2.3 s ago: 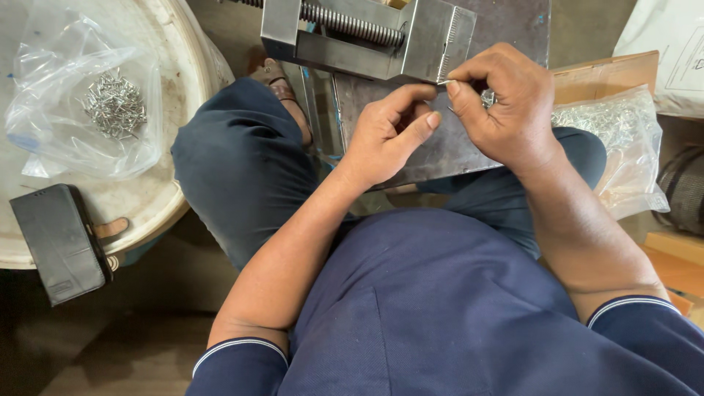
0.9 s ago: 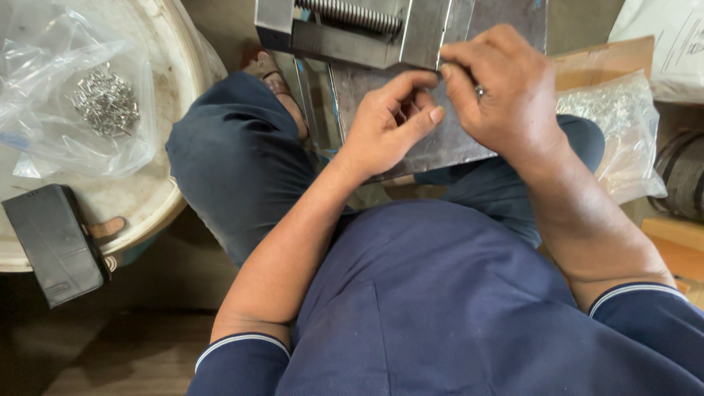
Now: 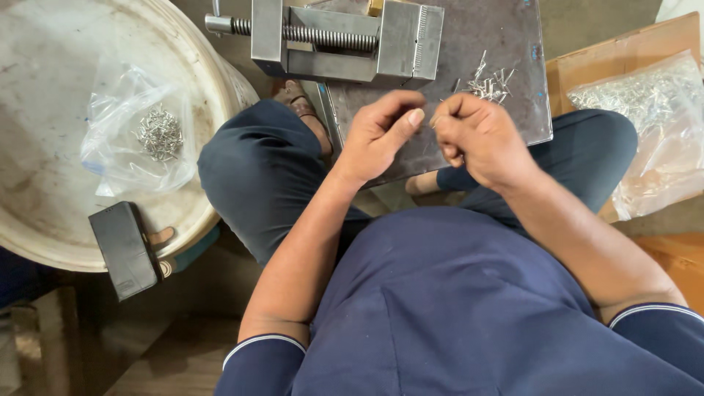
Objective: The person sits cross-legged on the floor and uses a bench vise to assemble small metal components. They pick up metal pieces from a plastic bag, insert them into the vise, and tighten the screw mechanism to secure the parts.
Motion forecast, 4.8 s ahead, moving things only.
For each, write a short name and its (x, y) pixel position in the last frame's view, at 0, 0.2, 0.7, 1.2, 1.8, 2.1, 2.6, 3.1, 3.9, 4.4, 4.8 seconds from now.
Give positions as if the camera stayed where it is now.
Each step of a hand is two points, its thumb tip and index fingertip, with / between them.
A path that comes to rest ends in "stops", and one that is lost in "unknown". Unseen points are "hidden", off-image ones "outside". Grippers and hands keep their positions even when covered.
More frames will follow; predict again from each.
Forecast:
small metal pin: (432, 122) (426, 114) (420, 80) (416, 68) hidden hidden hidden hidden hidden hidden hidden
small metal pin: hidden hidden hidden hidden hidden hidden hidden (469, 108) (460, 112) (436, 119) (427, 74)
left hand: (417, 117)/(421, 115) (416, 117)/(421, 129) (404, 110)/(417, 101) (414, 118)/(420, 94) (413, 117)/(416, 96) (410, 114)/(409, 106) (423, 122)/(425, 103) (425, 122)/(417, 121) (433, 129)/(426, 117) (429, 130)/(426, 130) (422, 120)/(423, 95)
right hand: (438, 123)/(436, 124) (441, 106)/(437, 113) (433, 77)/(440, 75) (431, 67)/(433, 69) (464, 80)/(463, 74) (458, 114)/(460, 102) (469, 101)/(471, 100) (481, 103)/(483, 99) (465, 100)/(472, 100) (445, 121)/(447, 114) (439, 74)/(445, 73)

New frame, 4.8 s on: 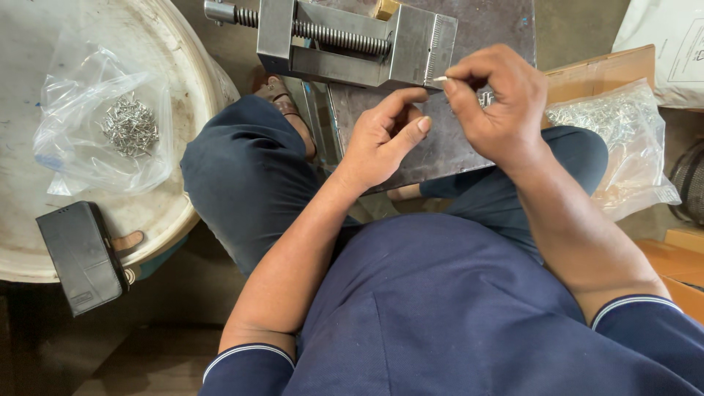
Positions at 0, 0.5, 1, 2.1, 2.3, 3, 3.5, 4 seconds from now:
small metal pin: hidden hidden hidden (452, 132) (441, 134) (431, 90) (428, 85) (424, 87)
left hand: (428, 125)/(428, 99) (433, 129)/(432, 98) (431, 126)/(428, 98) (441, 143)/(437, 119) (437, 136)/(435, 134) (423, 122)/(426, 104) (429, 127)/(432, 110) (429, 128)/(432, 101)
right hand: (452, 80)/(459, 80) (443, 77)/(451, 76) (473, 86)/(475, 83) (461, 133)/(458, 136) (452, 132)/(448, 137) (442, 91)/(448, 89) (437, 84)/(441, 84) (433, 86)/(436, 86)

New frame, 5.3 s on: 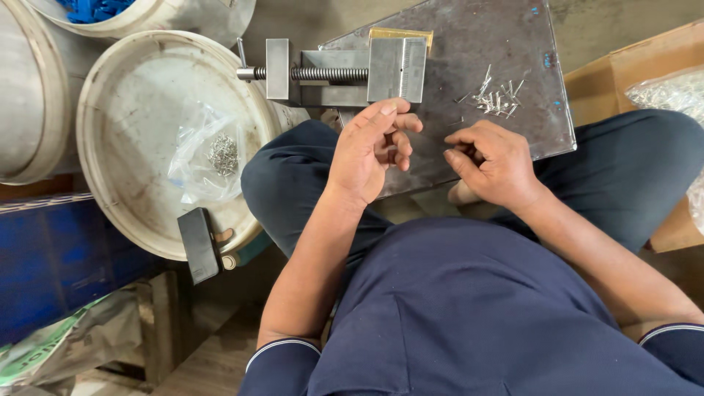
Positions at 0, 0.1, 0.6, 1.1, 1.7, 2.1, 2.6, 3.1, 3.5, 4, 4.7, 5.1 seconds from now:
left hand: (387, 108)/(406, 107) (383, 115)/(398, 112) (253, 42)/(258, 33) (268, 98)/(258, 83) (268, 82)/(262, 57) (259, 75)/(266, 57) (243, 55)/(254, 51) (246, 46)/(252, 61) (239, 37)/(246, 63) (243, 38)/(251, 61) (241, 28)/(242, 67) (249, 36)/(244, 66)
right hand: (449, 155)/(452, 140) (450, 155)/(453, 140) (467, 148)/(468, 135) (457, 153)/(459, 142) (448, 155)/(452, 144) (448, 152)/(454, 143) (445, 153)/(451, 144) (438, 101)/(446, 92) (396, 67)/(389, 43) (394, 66)/(385, 42) (260, 139)/(252, 49) (310, 121)/(314, 21)

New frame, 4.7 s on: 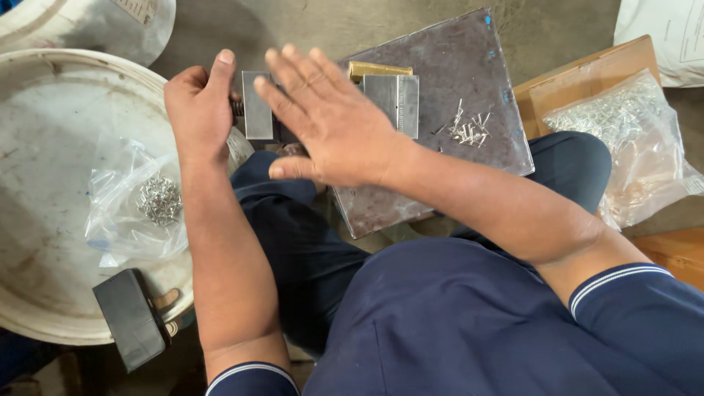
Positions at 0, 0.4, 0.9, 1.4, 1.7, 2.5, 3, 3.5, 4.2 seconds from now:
steel bench vise with screw handle: (330, 105) (332, 112) (326, 116) (323, 130) (312, 119) (277, 85) (283, 81) (281, 78) (275, 75)
brass bar: (381, 69) hidden hidden hidden hidden (368, 43) (408, 24) (377, 28) hidden
left hand: (226, 52)/(224, 94) (234, 61)/(228, 93) (233, 53)/(234, 94) (230, 94)/(221, 113) (356, 54)/(333, 54) (345, 128)/(285, 34) (352, 122)/(338, 47) (354, 118)/(344, 45) (349, 114)/(333, 48)
right hand: (270, 175)/(260, 78) (320, 154)/(329, 53) (350, 152)/(330, 78) (344, 166)/(325, 94) (232, 164)/(209, 106) (359, 56)/(349, 23) outside outside/(401, 13) outside/(382, 32)

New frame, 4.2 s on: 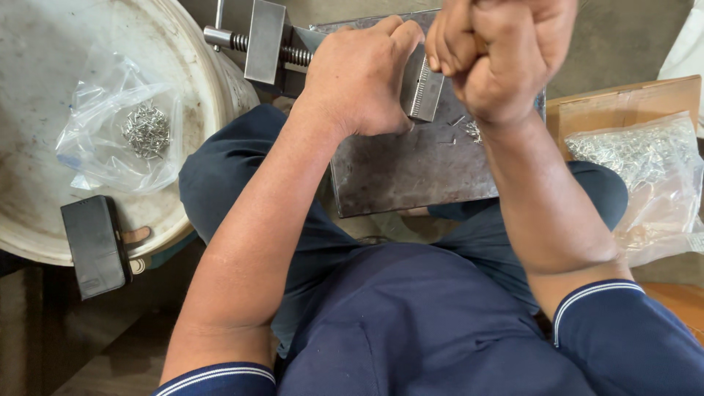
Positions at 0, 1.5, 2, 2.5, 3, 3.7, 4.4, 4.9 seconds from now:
brass bar: hidden hidden (472, 58) (489, 37) (500, 23) (499, 36) (435, 36) hidden
left hand: (401, 121)/(405, 48) (403, 121)/(404, 48) (403, 124)/(410, 46) (413, 124)/(420, 54) (421, 134)/(436, 10) (454, 142)/(438, 25) (458, 155)/(443, 75) outside
right hand: outside/(473, 52) (454, 55)/(441, 56) (488, 27)/(468, 32) (474, 4)/(451, 51) outside outside/(511, 21) outside/(390, 16) (329, 101)/outside

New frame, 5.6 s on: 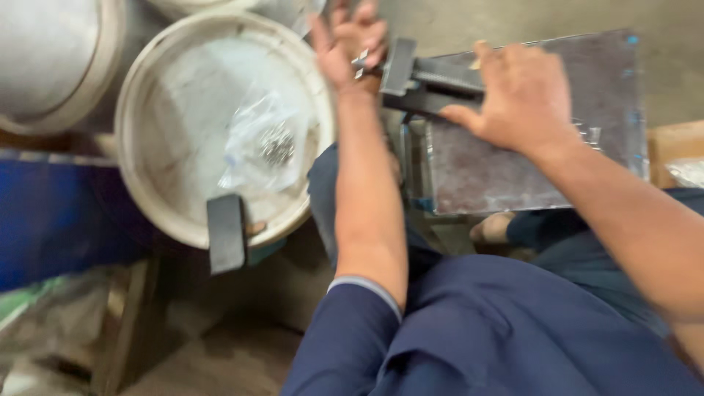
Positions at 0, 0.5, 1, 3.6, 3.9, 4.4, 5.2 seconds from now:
steel bench vise with screw handle: (456, 86) (458, 82) (453, 87) hidden hidden (443, 94) (443, 94)
left hand: (305, 12)/outside (305, 5)/outside (389, 15)/outside (424, 71)/(416, 62) (446, 59)/(439, 44) (395, 108)/(391, 97) (446, 117)/(496, 151)
right hand: (444, 111)/(480, 42) (455, 111)/(486, 53) (456, 111)/(481, 56) (435, 69)/(437, 54) (439, 71)/(441, 42) (517, 113)/(580, 38) (488, 163)/(516, 79)

